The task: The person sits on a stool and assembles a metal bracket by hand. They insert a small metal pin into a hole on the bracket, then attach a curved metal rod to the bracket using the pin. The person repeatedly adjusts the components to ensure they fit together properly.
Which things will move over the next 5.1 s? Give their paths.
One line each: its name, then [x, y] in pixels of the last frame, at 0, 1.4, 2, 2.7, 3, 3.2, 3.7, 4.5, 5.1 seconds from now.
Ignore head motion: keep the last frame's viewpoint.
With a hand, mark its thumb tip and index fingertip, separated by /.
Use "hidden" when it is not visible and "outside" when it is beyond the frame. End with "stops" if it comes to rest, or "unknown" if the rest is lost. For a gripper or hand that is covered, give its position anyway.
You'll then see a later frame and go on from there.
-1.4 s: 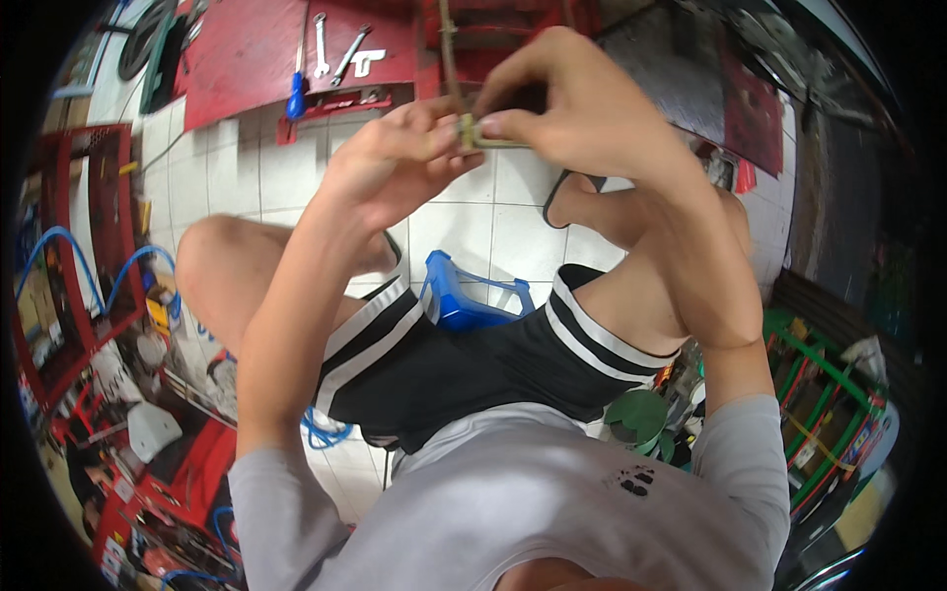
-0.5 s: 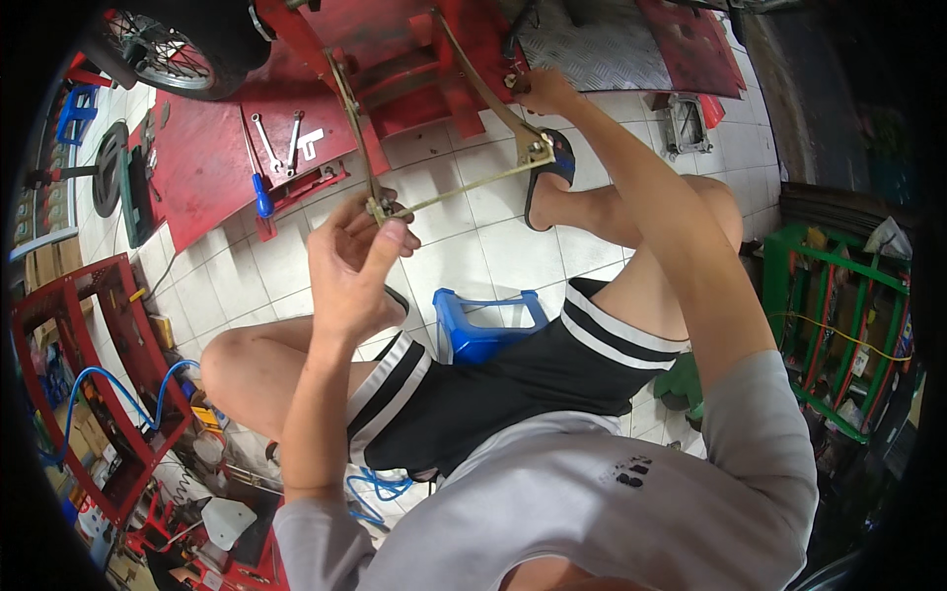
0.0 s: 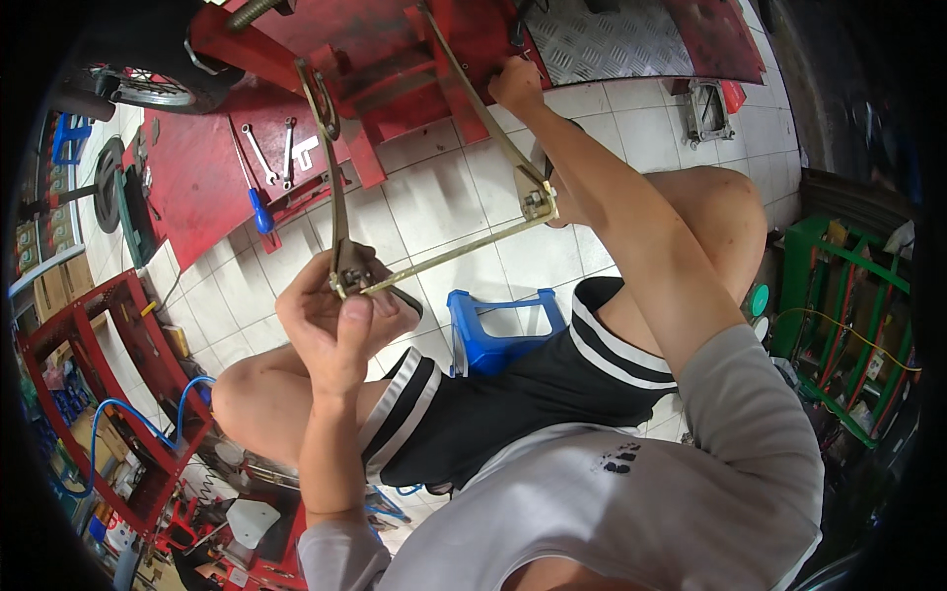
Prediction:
left hand: [357, 295]/[360, 247] [283, 238]/[359, 247] [308, 211]/[368, 235] [388, 242]/[368, 248] [494, 341]/[467, 331] [375, 313]/[329, 273] [361, 288]/[331, 255] [377, 277]/[341, 255] [374, 278]/[339, 250]
right hand: [491, 77]/[495, 72] [492, 78]/[495, 68] [501, 52]/[502, 45] [565, 38]/[554, 20] [573, 41]/[558, 23] [561, 42]/[550, 24] [540, 28]/[527, 16] [552, 40]/[534, 34] [552, 48]/[534, 46]

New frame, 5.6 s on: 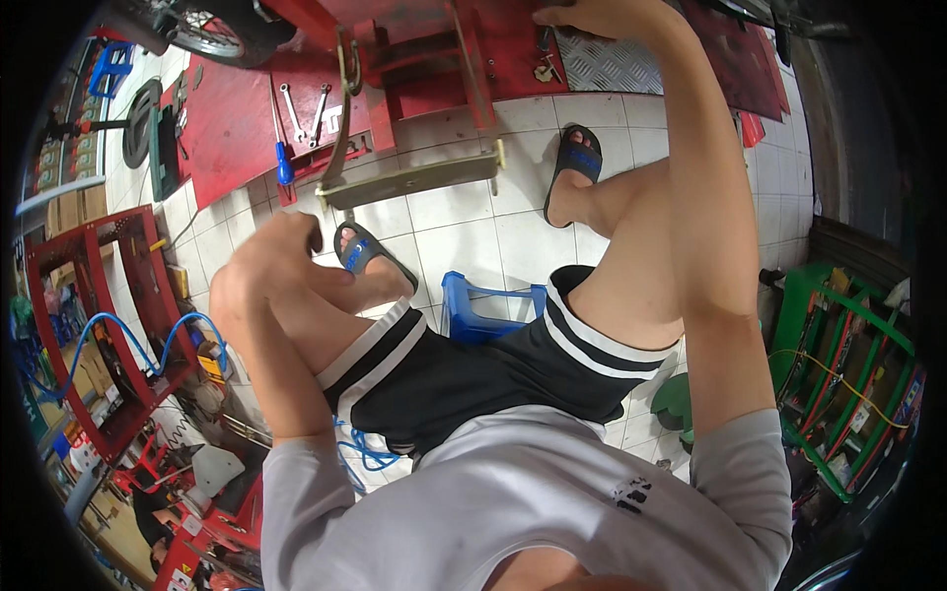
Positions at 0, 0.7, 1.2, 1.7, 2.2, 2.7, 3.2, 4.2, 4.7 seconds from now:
left hand: [348, 269]/[317, 237] [482, 79]/[474, 80] [490, 72]/[488, 75] [483, 69]/[479, 67] [497, 74]/[490, 74] [500, 75]/[498, 75] [508, 82]/[504, 81] [491, 106]/[461, 87] [488, 95]/[462, 71]
right hand: [546, 22]/[571, 23] [573, 23]/[579, 15] [597, 28]/[605, 18] [606, 26]/[608, 21] [614, 27]/[609, 24] [608, 24]/[602, 24] [594, 27]/[577, 16] outside outside

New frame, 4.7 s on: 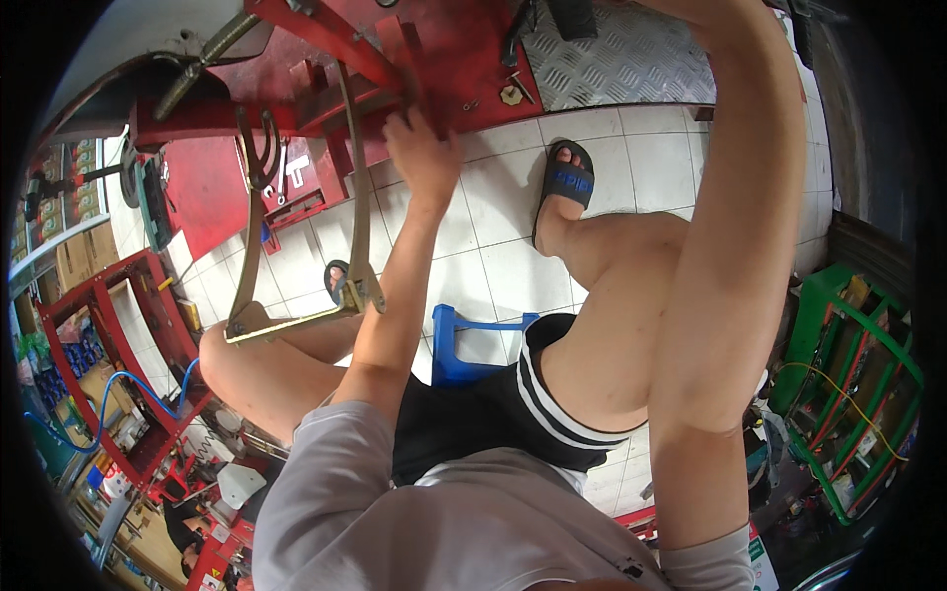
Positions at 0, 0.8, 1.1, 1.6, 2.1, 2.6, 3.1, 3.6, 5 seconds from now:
left hand: [453, 128]/[419, 106] [484, 70]/[475, 67] [503, 70]/[493, 64] [506, 71]/[488, 54] [500, 87]/[491, 68] [488, 244]/[498, 226] [348, 276]/[336, 263] [228, 283]/[260, 259] [273, 352]/[265, 316]
right hand: outside outside outside outside [535, 80]/[517, 73] [481, 57]/[473, 48] [431, 127]/[439, 113] [447, 185]/[431, 161] [456, 244]/[396, 227]

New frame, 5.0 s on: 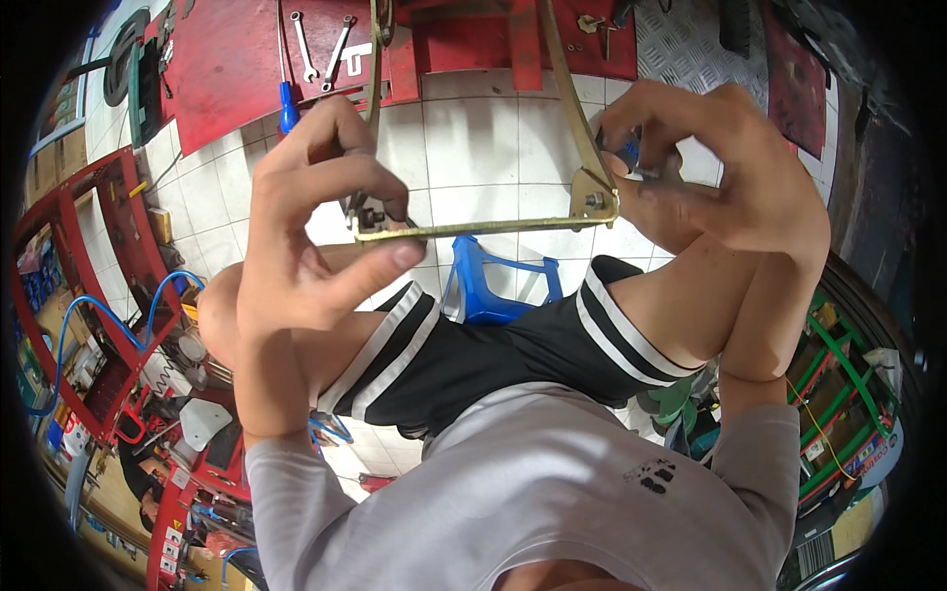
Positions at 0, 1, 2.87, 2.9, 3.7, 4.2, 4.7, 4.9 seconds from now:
slotted T-shaped metal plate: [355, 56] hidden hidden hidden [255, 195] [475, 266] [501, 182] [497, 167]
small silver bolt: hidden hidden hidden hidden [749, 98] [667, 112] [581, 152] [558, 192]
left hand: [417, 257]/[386, 204] [467, 197]/[458, 175] [343, 52]/[334, 59] [338, 53]/[329, 59] [198, 183]/[219, 167] [484, 312]/[478, 278] [506, 226]/[494, 176] [504, 207]/[492, 167]
right hand: [679, 184]/[634, 146] [737, 12]/outside [743, 5]/outside [744, 6]/outside [761, 112]/[742, 66] [683, 151]/[677, 95] [605, 177]/[594, 147] [582, 201]/[566, 180]

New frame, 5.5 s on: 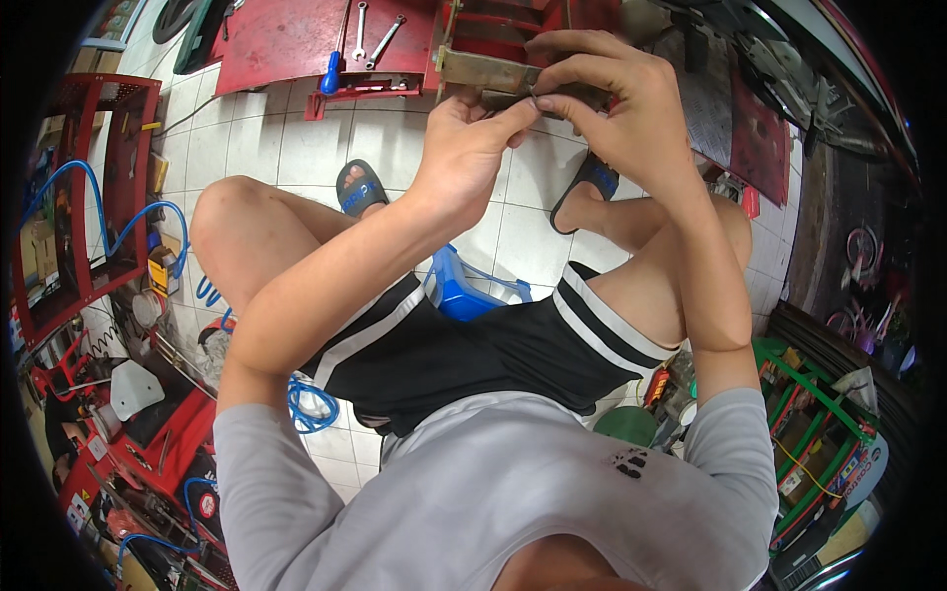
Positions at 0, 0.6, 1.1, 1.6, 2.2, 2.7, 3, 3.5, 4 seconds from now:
slotted T-shaped metal plate: [507, 100] [484, 100] [471, 98] [483, 97] [472, 85] [480, 82] [493, 74] [506, 79] [504, 76]
small silver bolt: [534, 98] [515, 99] [511, 95] [513, 90] [504, 86] [503, 83] [506, 87] [519, 91] [514, 90]
left hand: [534, 105]/[526, 84] [515, 102]/[512, 83] [495, 99]/[498, 88] [493, 91]/[506, 98] [493, 90]/[485, 107] [483, 97]/[476, 122] [504, 94]/[503, 81] [513, 98]/[508, 83] [504, 98]/[504, 83]
right hand: [556, 97]/[550, 81] [536, 98]/[532, 78] [533, 99]/[526, 69] [542, 91]/[540, 69] [525, 93]/[524, 67] [520, 90]/[525, 65] [522, 91]/[525, 65] [532, 95]/[527, 63] [532, 96]/[529, 62]

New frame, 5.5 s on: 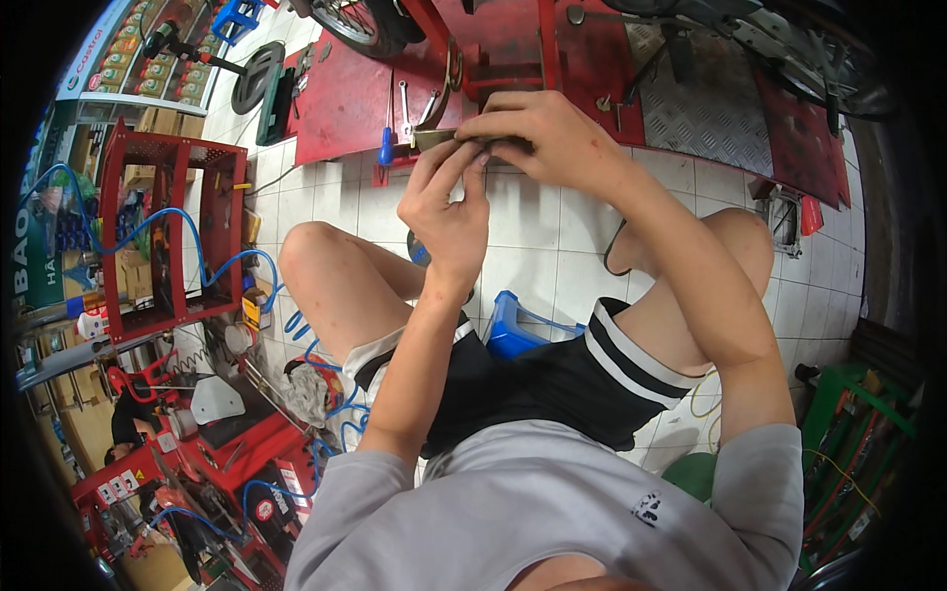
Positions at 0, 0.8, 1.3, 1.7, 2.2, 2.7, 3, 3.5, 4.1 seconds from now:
slotted T-shaped metal plate: hidden hidden hidden hidden hidden [492, 146] [493, 172] [493, 166] [494, 158]
small silver bolt: hidden hidden hidden hidden [498, 147] [506, 157] [494, 169] [495, 179] [497, 167]
left hand: [478, 154]/[472, 140] [479, 165]/[488, 141] [503, 168]/[507, 139] [498, 168]/[495, 149] [491, 163]/[488, 142] [491, 167]/[491, 146] [489, 194]/[479, 166] [488, 217]/[484, 177] [487, 183]/[480, 158]
right hand: [499, 151]/[465, 130] [508, 148]/[479, 118] [532, 146]/[509, 119] [527, 149]/[503, 123] [520, 152]/[493, 122] [523, 158]/[504, 95] [522, 160]/[505, 91] [513, 176]/[507, 114] [523, 165]/[524, 141]

